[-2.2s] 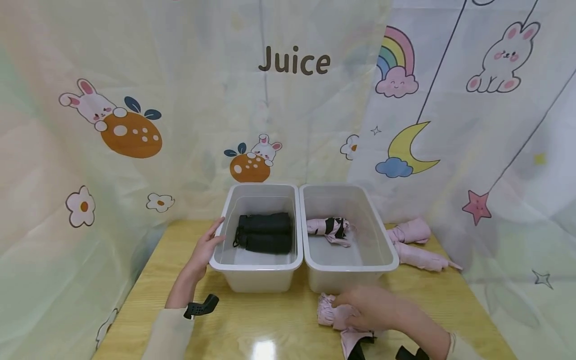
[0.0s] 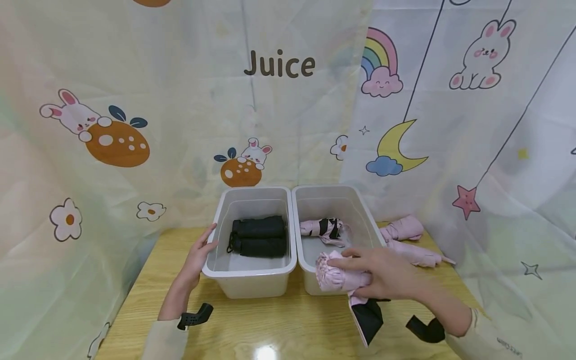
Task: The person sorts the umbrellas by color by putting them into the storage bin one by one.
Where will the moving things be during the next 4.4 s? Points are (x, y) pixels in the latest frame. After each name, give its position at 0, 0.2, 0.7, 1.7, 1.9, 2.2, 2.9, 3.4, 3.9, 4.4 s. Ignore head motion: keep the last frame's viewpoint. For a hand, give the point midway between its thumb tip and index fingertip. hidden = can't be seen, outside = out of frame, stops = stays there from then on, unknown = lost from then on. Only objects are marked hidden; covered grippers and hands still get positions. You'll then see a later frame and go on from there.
loosely folded pink umbrella with black lining: (349, 274) (346, 239) (326, 210) (320, 232) (319, 234) (319, 234) (321, 236) (322, 239) stops
right hand: (342, 281) (340, 244) (320, 212) (313, 232) (313, 235) (313, 235) (314, 237) (315, 241) (315, 241) (322, 225)

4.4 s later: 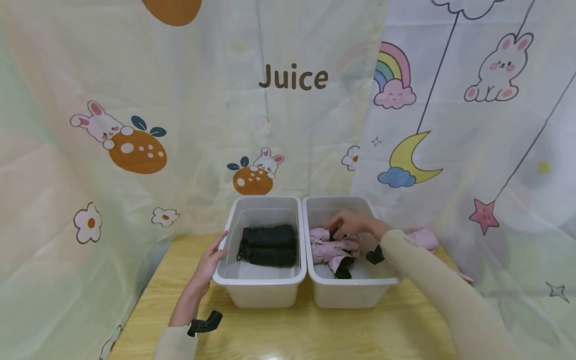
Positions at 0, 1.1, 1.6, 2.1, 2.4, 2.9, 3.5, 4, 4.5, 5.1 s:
rolled pink umbrella: (435, 270) (435, 270) (425, 267) (423, 268) (423, 269) (423, 251) (401, 212) (351, 210) (332, 216) (327, 222)
right hand: (332, 234) (420, 245) (417, 264) (416, 271) (415, 269) (422, 254) (400, 214) (351, 213) (332, 216) (324, 223)

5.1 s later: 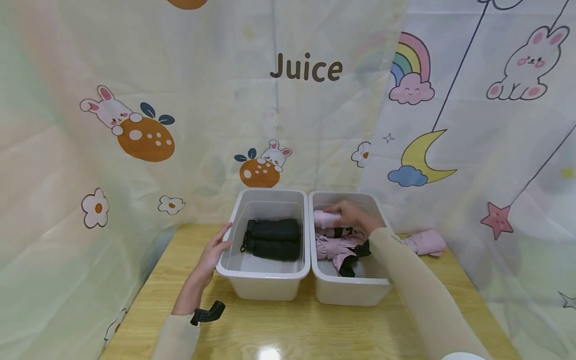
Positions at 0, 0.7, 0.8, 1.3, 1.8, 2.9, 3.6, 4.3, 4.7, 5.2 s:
pink umbrella in sleeve: (424, 243) (424, 243) (424, 243) (424, 243) (424, 243) (422, 251) (424, 263) (435, 217) (417, 203) (378, 202)
right hand: (331, 220) (335, 217) (336, 216) (374, 198) (420, 224) (425, 255) (423, 264) (439, 221) (422, 206) (381, 206)

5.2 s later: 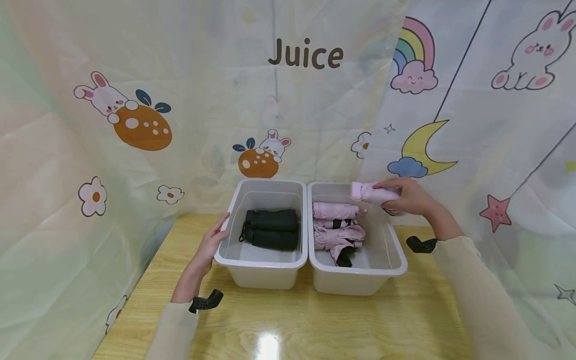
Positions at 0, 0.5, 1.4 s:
pink umbrella in sleeve: (376, 194) (349, 203) (338, 217)
right hand: (380, 198) (354, 206) (340, 220)

